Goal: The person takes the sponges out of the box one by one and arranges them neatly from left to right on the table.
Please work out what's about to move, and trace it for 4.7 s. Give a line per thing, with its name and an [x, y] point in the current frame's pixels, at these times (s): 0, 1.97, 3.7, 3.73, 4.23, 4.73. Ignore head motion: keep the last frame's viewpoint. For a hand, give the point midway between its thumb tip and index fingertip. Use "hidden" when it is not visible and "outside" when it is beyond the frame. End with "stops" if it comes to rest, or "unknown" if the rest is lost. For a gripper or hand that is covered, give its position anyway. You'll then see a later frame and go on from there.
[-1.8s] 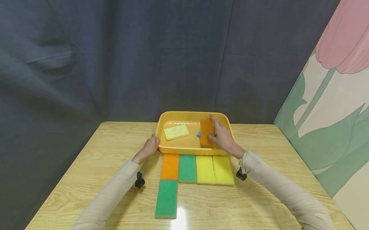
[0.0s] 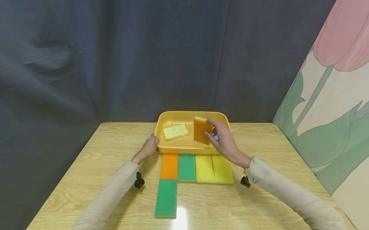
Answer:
orange sponge: [202, 131] [191, 173] [187, 202] stops
right hand: [210, 128] [196, 160] [191, 185] stops

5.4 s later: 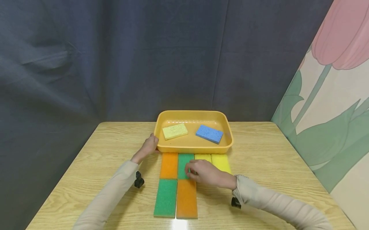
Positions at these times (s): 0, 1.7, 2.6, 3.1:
right hand: [191, 175] [214, 132] [212, 134] [212, 135]

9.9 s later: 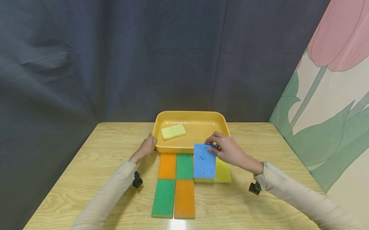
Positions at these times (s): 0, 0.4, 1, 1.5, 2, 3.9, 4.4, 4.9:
blue sponge: [205, 161] [206, 177] [206, 186] [207, 193] [207, 202] stops
right hand: [211, 148] [211, 161] [210, 171] [209, 179] [209, 187] [202, 175] [198, 160] [194, 144]

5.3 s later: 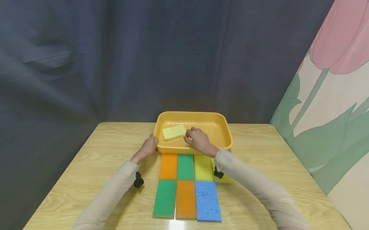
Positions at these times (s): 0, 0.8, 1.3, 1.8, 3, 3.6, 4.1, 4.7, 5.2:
right hand: [189, 138] [185, 133] [185, 136] [187, 138] [189, 137] [190, 132] [188, 130] [185, 127] [186, 125]

